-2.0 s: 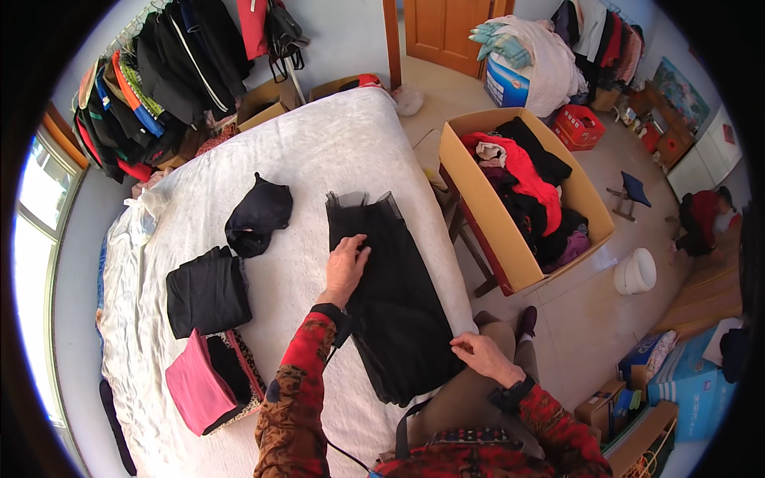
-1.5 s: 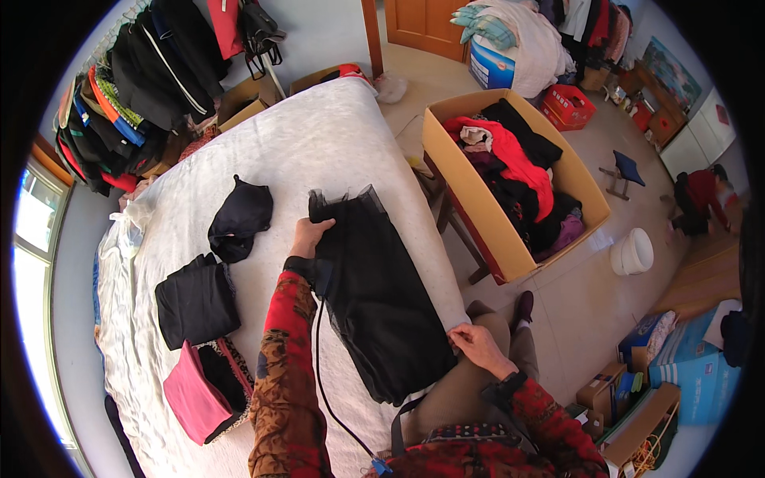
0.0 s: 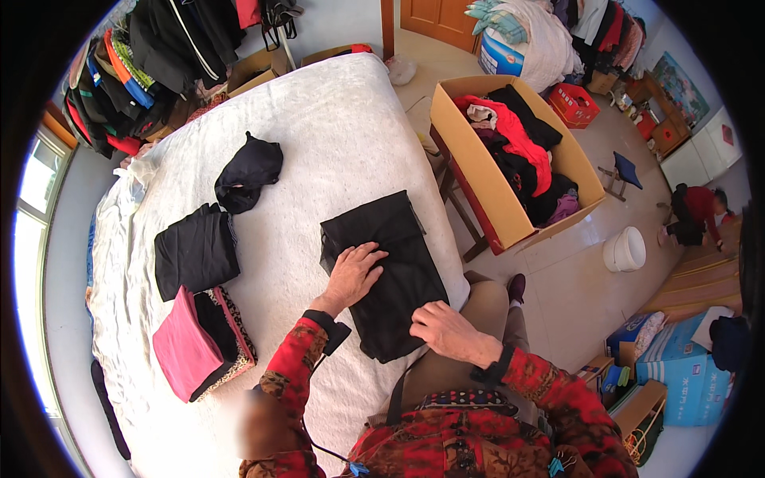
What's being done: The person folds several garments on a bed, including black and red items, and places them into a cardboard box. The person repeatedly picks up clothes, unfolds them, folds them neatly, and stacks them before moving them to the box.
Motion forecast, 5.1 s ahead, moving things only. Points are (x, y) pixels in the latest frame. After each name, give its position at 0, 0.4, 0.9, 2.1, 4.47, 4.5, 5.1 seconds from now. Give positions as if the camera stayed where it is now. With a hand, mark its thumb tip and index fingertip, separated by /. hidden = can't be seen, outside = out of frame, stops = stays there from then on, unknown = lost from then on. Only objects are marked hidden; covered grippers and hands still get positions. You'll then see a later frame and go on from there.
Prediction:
black garment with sheer mesh hem: (387, 272) (384, 262) (377, 246) (384, 276) (376, 248) (376, 248) (368, 246)
left hand: (382, 272)/(385, 253) (391, 296)/(392, 266) (336, 245)/(341, 248) (379, 348)/(368, 339) (318, 251)/(345, 251) (323, 252)/(346, 252) (336, 255)/(330, 237)
right hand: (424, 334)/(423, 334) (427, 325)/(419, 320) (392, 220)/(401, 211) (434, 314)/(443, 306) (394, 206)/(401, 209) (395, 207)/(402, 211) (390, 217)/(392, 199)

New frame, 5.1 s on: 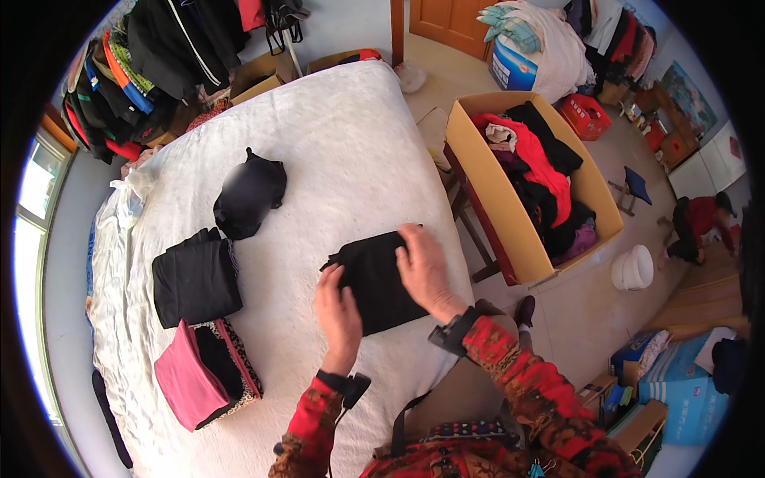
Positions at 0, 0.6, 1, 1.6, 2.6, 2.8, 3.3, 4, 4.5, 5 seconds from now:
black garment with sheer mesh hem: (378, 282) (384, 278) (385, 274) (383, 286) (387, 308) (335, 292) (197, 276) (201, 271) (188, 271) (188, 271)
left hand: (344, 291)/(338, 271) (365, 330)/(344, 309) (354, 329)/(345, 327) (345, 304)/(323, 302) (342, 308)/(344, 305) (282, 297)/(282, 286) (143, 280)/(132, 280) (185, 260)/(170, 247) (446, 195)/(445, 184) (551, 181)/(551, 164)
right hand: (402, 252)/(405, 232) (442, 299)/(452, 289) (445, 298)/(447, 296) (429, 288)/(448, 276) (422, 298)/(418, 296) (370, 288)/(362, 281) (275, 284)/(276, 264) (488, 318)/(484, 314) (517, 370)/(528, 360) (503, 380)/(519, 363)

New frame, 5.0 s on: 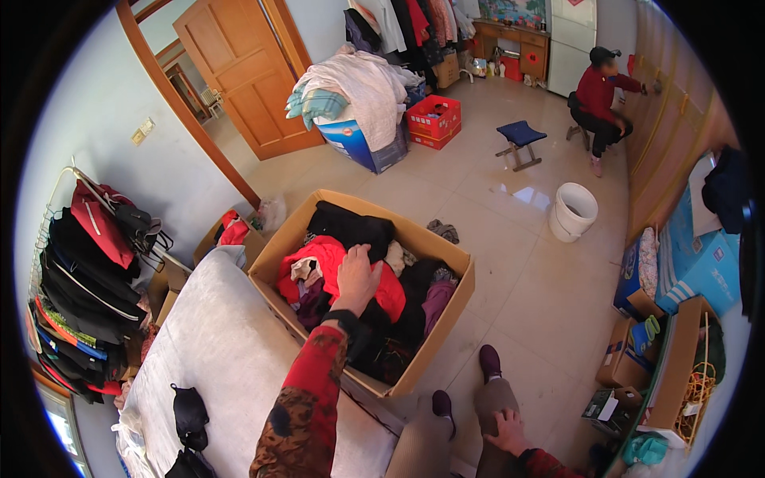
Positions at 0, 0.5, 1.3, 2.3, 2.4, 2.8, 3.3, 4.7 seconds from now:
black sleeveless top: (351, 227) (349, 227) (294, 451) (330, 465) (329, 467) outside outside outside
left hand: (379, 263)/(367, 247) (361, 234)/(359, 227) (249, 420)/(273, 418) outside outside outside outside unknown
right hand: (485, 438)/(495, 414) (485, 440)/(495, 418) (367, 449)/(360, 431) (362, 431)/(381, 421) (365, 431)/(379, 417) (325, 449)/(308, 447) (308, 444)/(301, 441) outside/(121, 471)

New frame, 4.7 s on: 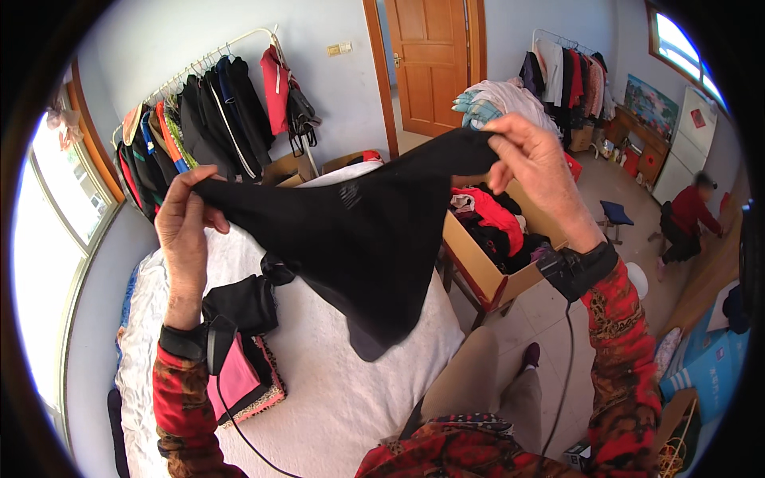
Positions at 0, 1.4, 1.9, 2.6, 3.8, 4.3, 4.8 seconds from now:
black sleeveless top: (365, 239) (364, 237) (366, 315) (371, 330) (368, 328) (370, 333) (367, 335)
left hand: (194, 191)/(212, 169) (247, 156)/(259, 148) (297, 373)/(305, 370) (329, 305)/(329, 300) (322, 279)/(320, 273) (333, 291)/(331, 284) (299, 287)/(294, 280)
right hand: (492, 140)/(483, 140) (461, 117)/(455, 114) (434, 356)/(426, 359) (426, 301)/(426, 304) (378, 269)/(377, 254) (393, 284)/(394, 278) (410, 301)/(420, 299)

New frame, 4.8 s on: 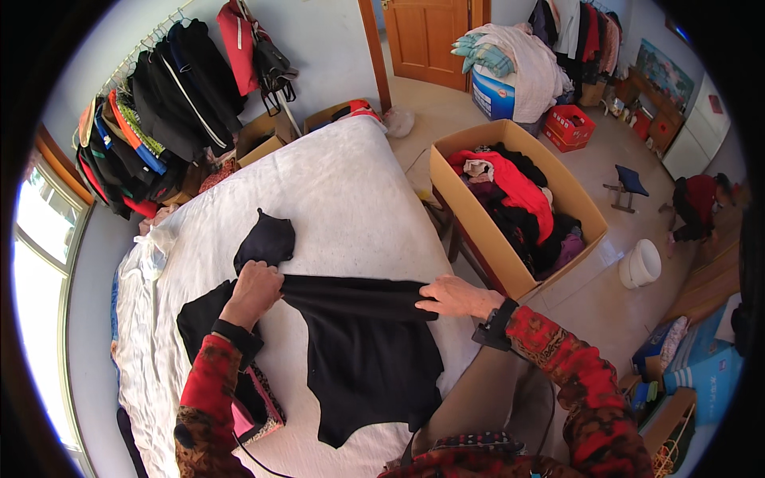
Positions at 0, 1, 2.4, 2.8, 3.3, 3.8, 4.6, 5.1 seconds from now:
black sleeveless top: (368, 349) (389, 390) (374, 332) (404, 342) (427, 383) (433, 407) (497, 374) (524, 306)
left hand: (280, 296)/(273, 288) (193, 272)/(179, 255) (224, 222)/(233, 237) (343, 258)/(346, 272) (398, 286)/(397, 280) (399, 313)/(404, 298) (450, 356)/(448, 324) (410, 331)/(414, 320)
right hand: (418, 307)/(430, 302) (538, 282)/(556, 229) (482, 186)/(488, 198) (429, 244)/(441, 261) (411, 273)/(418, 295) (432, 316)/(446, 268) (466, 280)/(498, 246) (572, 143)/(564, 140)

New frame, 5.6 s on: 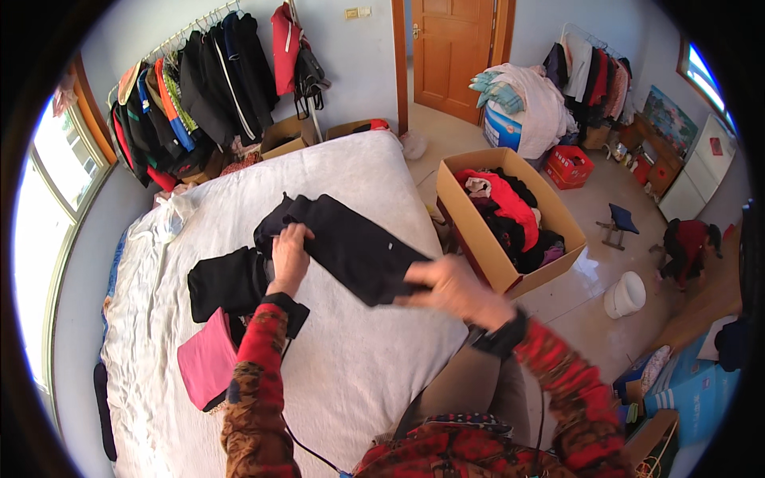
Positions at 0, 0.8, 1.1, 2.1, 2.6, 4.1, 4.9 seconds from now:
black sleeveless top: (356, 249) (355, 300) (355, 300) (355, 300) (357, 301) (373, 323) (356, 306)
left hand: (302, 246)/(310, 240) (417, 380)/(420, 359) (415, 394)/(417, 373) (331, 291)/(317, 281) (303, 245)/(302, 249) (357, 309)/(345, 288) (365, 371)/(364, 356)
right hand: (405, 303)/(410, 290) (421, 342)/(426, 340) (385, 324)/(386, 318) (405, 334)/(412, 336) (402, 352)/(405, 351) (425, 363)/(437, 361) (417, 326)/(412, 329)

